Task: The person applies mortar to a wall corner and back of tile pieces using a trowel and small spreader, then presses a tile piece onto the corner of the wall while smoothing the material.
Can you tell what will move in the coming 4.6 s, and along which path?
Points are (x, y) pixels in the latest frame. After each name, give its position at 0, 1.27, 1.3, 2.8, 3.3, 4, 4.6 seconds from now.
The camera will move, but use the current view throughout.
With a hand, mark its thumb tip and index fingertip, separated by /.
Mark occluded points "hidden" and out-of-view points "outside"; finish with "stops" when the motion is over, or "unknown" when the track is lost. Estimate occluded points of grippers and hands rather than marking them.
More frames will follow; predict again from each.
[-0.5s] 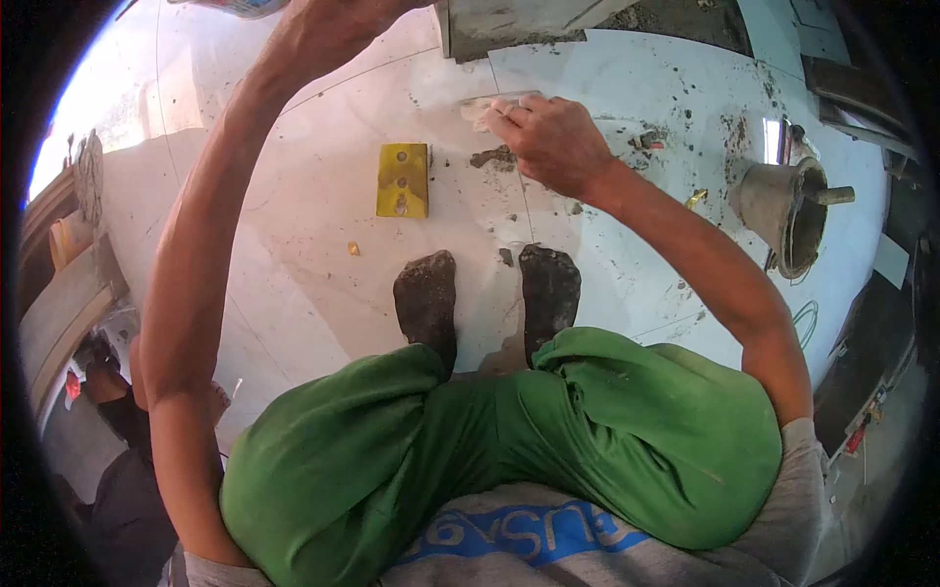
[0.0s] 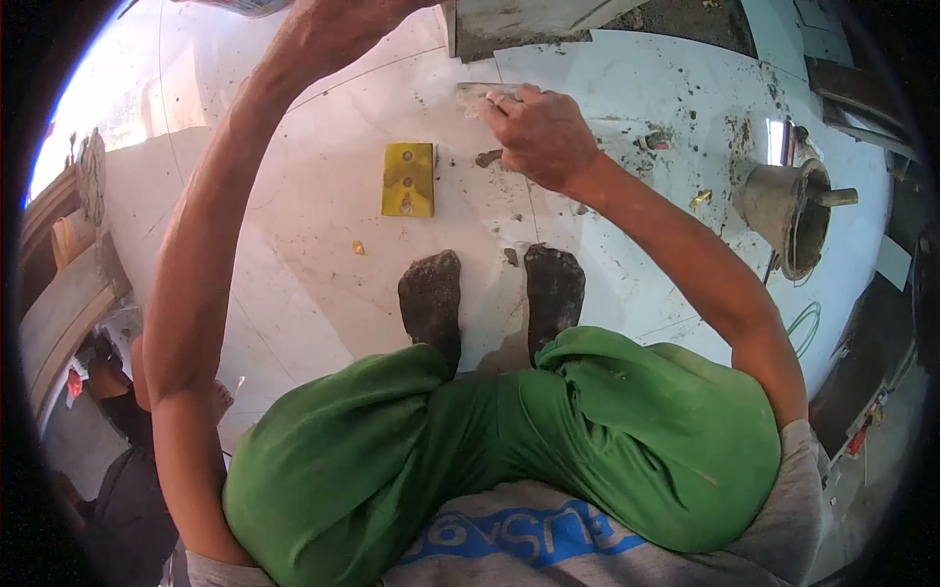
small dirty white rag: (482, 101) (550, 61) (544, 58) (501, 160) (482, 142) (626, 88) (646, 165)
right hand: (511, 122)/(498, 99) (593, 64)/(551, 46) (592, 63)/(550, 46) (542, 180)/(518, 168) (521, 158)/(502, 145) (637, 105)/(611, 92) (669, 177)/(648, 164)

